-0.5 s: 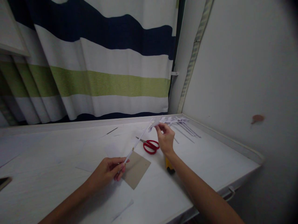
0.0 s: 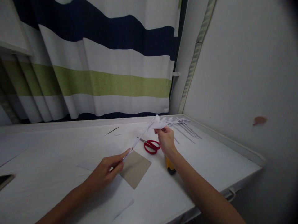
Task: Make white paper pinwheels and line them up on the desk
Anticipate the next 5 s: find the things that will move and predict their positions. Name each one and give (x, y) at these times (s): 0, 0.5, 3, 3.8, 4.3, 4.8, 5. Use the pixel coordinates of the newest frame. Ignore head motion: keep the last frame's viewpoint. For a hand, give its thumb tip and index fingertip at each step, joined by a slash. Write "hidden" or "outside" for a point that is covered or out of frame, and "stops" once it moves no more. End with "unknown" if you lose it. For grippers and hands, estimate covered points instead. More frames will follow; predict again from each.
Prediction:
white paper pinwheel: (145, 132) (145, 133) (163, 126) (163, 129) stops
white paper pinwheel: hidden hidden (189, 125) (191, 127) (192, 127) (192, 121) (180, 122)
left hand: (125, 164)/(130, 149) (120, 164)/(129, 151) (131, 160)/(133, 159) unknown
right hand: (155, 129)/(156, 128) (154, 130)/(156, 129) (167, 131)/(167, 129) (190, 128)/(191, 128) (191, 128)/(192, 127) (193, 124)/(193, 125) (182, 126)/(182, 126)

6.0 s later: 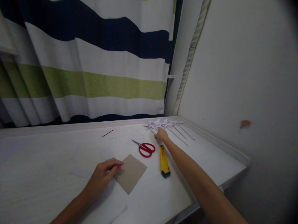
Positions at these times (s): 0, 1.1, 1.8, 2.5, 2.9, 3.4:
white paper pinwheel: (173, 133) (173, 133) (175, 128) (173, 129) (172, 129) (171, 126)
right hand: (156, 135)/(159, 132) (180, 133)/(181, 130) (180, 130)/(180, 128) unknown

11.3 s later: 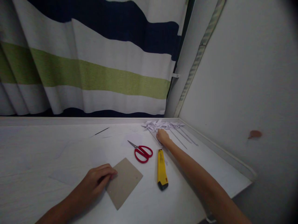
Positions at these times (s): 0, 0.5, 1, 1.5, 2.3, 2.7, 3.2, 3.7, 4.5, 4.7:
large white paper sheet: hidden outside outside outside outside outside outside outside (33, 165) (66, 200)
small white paper square: (99, 156) (99, 156) (99, 156) (99, 156) (108, 146) (115, 145) (125, 144) stops
left hand: (112, 174)/(116, 179) (110, 175)/(116, 181) (105, 181)/(114, 181) (69, 173)/(84, 167) (58, 167)/(67, 161) outside outside outside outside/(25, 200) outside
right hand: (157, 134)/(158, 133) (156, 133)/(159, 131) (155, 136)/(157, 135) (109, 159)/(114, 158) (106, 153)/(107, 154) (112, 149)/(111, 142) (123, 149)/(121, 139) (134, 150)/(133, 142) outside/(73, 189) outside/(93, 192)

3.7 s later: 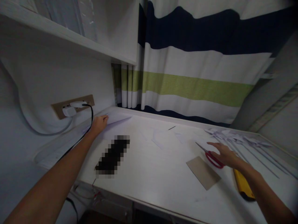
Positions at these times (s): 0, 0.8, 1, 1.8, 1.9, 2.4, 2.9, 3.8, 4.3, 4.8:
large white paper sheet: (112, 121) (151, 138) (168, 164) (188, 182) (189, 178) (162, 156) (147, 133) (131, 110) (117, 120) (117, 121)
brown cardboard square: (203, 172) (203, 172) (203, 172) (203, 172) (203, 172) (196, 166) (191, 162) stops
left hand: (107, 118)/(108, 118) (177, 156)/(174, 156) (198, 179)/(191, 182) (222, 174)/(220, 184) (217, 169)/(216, 179) (178, 150)/(175, 149) (159, 151)/(164, 149) (123, 118)/(128, 114) (118, 133)/(122, 132) unknown
right hand: (212, 151)/(208, 144) (199, 175)/(189, 161) (205, 183)/(193, 167) (221, 212)/(220, 184) (225, 205)/(215, 181) (205, 190)/(200, 173) (202, 151)/(199, 144) (198, 145)/(195, 146) (198, 145)/(195, 145) (203, 135)/(201, 136)

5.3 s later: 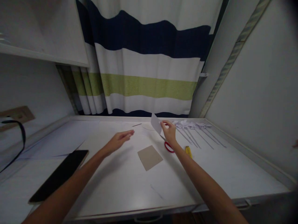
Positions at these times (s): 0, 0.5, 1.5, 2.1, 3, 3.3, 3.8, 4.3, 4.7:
small white paper square: (157, 124) (144, 135) (150, 141) (149, 138) (149, 140) (150, 140) (153, 147) (151, 141) (154, 143)
left hand: (130, 135)/(134, 132) (141, 134)/(144, 134) (143, 139)/(143, 141) (144, 138)/(148, 139) (143, 139)/(142, 138) (143, 140)/(140, 137) (144, 146)/(147, 146) (150, 146)/(153, 142) (151, 147)/(153, 146)
right hand: (161, 124)/(159, 123) (148, 140)/(150, 130) (155, 140)/(152, 141) (159, 144)/(149, 136) (157, 139)/(155, 140) (156, 139)/(156, 144) (160, 140)/(157, 140) (158, 136)/(154, 134) (156, 140)/(153, 142)

